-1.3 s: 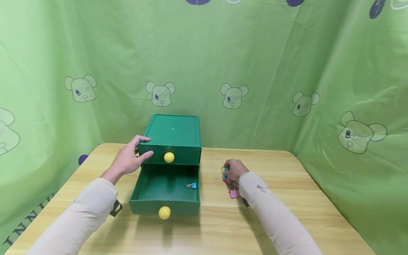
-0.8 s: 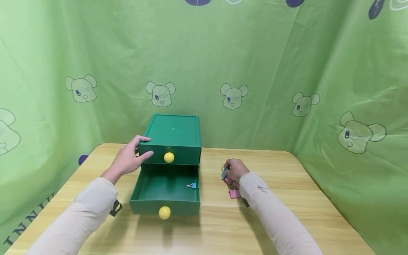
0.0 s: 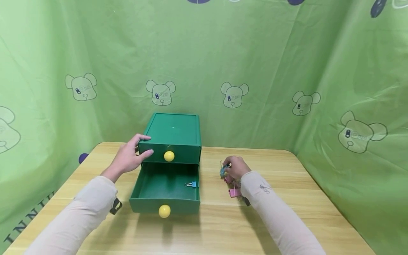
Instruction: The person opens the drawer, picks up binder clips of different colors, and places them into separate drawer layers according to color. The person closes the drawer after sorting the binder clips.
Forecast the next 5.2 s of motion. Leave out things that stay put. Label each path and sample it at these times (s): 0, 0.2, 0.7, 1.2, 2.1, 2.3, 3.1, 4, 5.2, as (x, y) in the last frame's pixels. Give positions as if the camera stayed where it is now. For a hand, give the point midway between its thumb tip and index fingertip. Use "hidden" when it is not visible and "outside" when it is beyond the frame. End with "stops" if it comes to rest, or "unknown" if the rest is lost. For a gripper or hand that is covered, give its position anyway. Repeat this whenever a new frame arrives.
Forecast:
large blue binder clip: (224, 171) (223, 171) (222, 169) (220, 168) (218, 166) (217, 166) (215, 166) (213, 167) (209, 167)
right hand: (234, 167) (233, 167) (232, 166) (231, 166) (228, 166) (227, 166) (226, 166) (224, 167) (221, 168)

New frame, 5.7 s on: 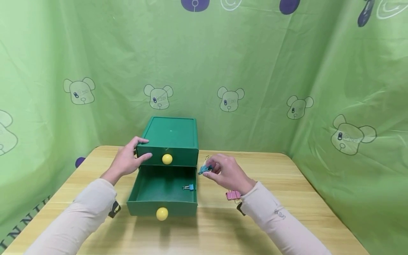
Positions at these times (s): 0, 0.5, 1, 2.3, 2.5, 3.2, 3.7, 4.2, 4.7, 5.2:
large blue binder clip: (203, 170) (199, 171) (193, 174) (183, 182) (182, 183) (180, 184) (174, 185) (171, 187) (168, 195) (168, 195)
right hand: (215, 171) (211, 173) (206, 176) (195, 184) (194, 184) (191, 185) (188, 185) (187, 187) (187, 187) (190, 184)

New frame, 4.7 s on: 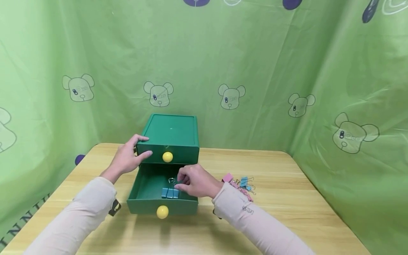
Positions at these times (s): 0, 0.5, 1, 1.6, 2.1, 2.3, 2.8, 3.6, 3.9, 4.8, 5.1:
right hand: (188, 185) (190, 182) (193, 177) (202, 173) (209, 169) (213, 167) (222, 163) (237, 165) (243, 167) (250, 175) (251, 180)

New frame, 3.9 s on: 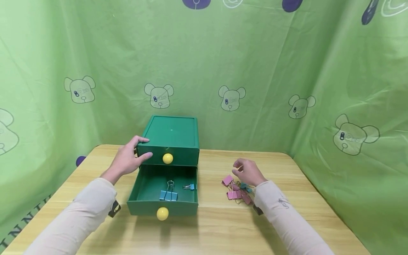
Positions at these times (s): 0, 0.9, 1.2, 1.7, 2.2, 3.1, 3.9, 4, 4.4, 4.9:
bunch of blue binder clips: (244, 186) (244, 186) (244, 186) (244, 184) (245, 182) (243, 179) (238, 173) (237, 172) (234, 170) (231, 169)
right hand: (243, 168) (250, 177) (251, 181) (251, 183) (251, 182) (250, 176) (243, 170) (242, 169) (239, 167) (236, 167)

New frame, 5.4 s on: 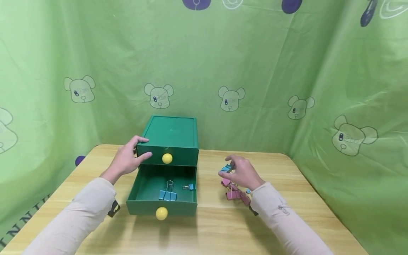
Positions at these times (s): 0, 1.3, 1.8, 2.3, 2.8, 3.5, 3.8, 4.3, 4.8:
bunch of blue binder clips: (226, 169) (216, 168) (211, 167) (204, 167) (198, 167) (189, 169) (184, 171) (180, 173) (181, 174)
right hand: (232, 166) (221, 165) (216, 165) (210, 165) (204, 165) (196, 168) (191, 170) (187, 172) (188, 174)

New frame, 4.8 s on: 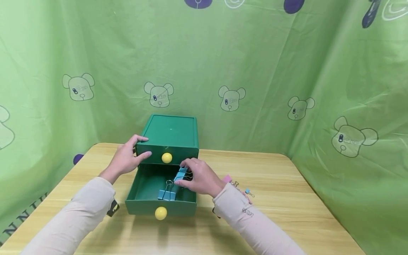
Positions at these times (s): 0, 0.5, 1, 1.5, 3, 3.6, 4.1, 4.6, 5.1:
bunch of blue binder clips: (181, 174) (177, 188) stops
right hand: (188, 174) (190, 172) (197, 169) (208, 167) (247, 170) (254, 178) (256, 184) (255, 187) (255, 189)

